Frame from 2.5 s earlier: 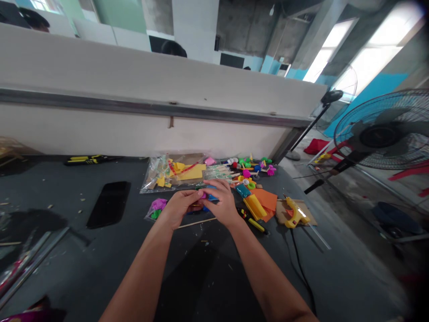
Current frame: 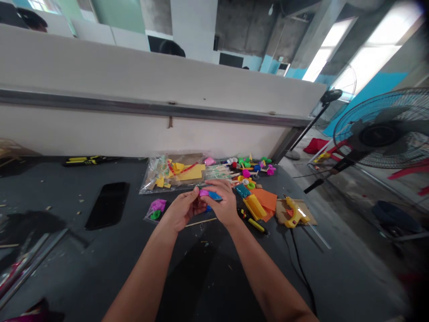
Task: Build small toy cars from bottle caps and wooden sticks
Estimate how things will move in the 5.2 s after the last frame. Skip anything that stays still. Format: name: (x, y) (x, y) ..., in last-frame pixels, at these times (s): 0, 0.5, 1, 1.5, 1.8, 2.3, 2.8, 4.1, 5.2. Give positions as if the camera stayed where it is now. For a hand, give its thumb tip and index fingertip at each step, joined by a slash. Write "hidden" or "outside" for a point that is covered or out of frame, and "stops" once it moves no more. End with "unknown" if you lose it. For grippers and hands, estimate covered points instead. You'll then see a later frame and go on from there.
left hand: (201, 189)/(203, 197) (200, 191)/(203, 195) (200, 187)/(201, 188) (200, 188)/(201, 187) (203, 192)/(203, 195) (203, 192)/(203, 195) (202, 190)/(204, 196) (204, 193)/(204, 191) (204, 194)/(204, 196)
right hand: (202, 196)/(203, 190) (202, 197)/(201, 190) (206, 196)/(200, 183) (200, 202)/(202, 179) (203, 197)/(202, 187) (203, 199)/(203, 189) (201, 198)/(202, 190) (206, 192)/(206, 197) (202, 198)/(199, 189)

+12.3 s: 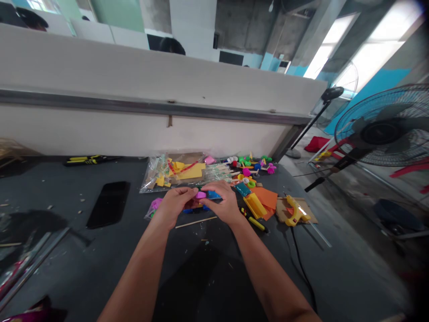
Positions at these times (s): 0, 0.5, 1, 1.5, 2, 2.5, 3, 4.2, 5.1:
right hand: (201, 200)/(202, 190) (203, 197)/(201, 193) (202, 198)/(202, 190) (205, 193)/(204, 192) (206, 192)/(206, 190) (207, 191)/(207, 191) (207, 192)/(207, 191) (204, 196)/(204, 190) (204, 197)/(203, 190)

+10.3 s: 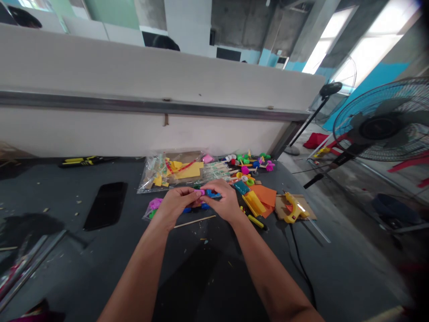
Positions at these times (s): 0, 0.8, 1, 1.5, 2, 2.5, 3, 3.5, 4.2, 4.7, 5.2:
small piece of pink modeling clay: (202, 192) (203, 193) (203, 194) (203, 192) (222, 217) (225, 230) (223, 223) stops
left hand: (203, 193)/(202, 196) (201, 189)/(201, 196) (200, 187)/(201, 196) (200, 188)/(202, 195) (220, 215)/(220, 221) (222, 229)/(225, 232) (223, 224)/(224, 224) (220, 221)/(222, 223) stops
right hand: (202, 196)/(201, 190) (201, 197)/(200, 192) (201, 197)/(200, 192) (200, 198)/(200, 191) (219, 223)/(216, 216) (224, 236)/(222, 229) (222, 227)/(218, 222) (222, 224)/(219, 219) (221, 226)/(218, 220) stops

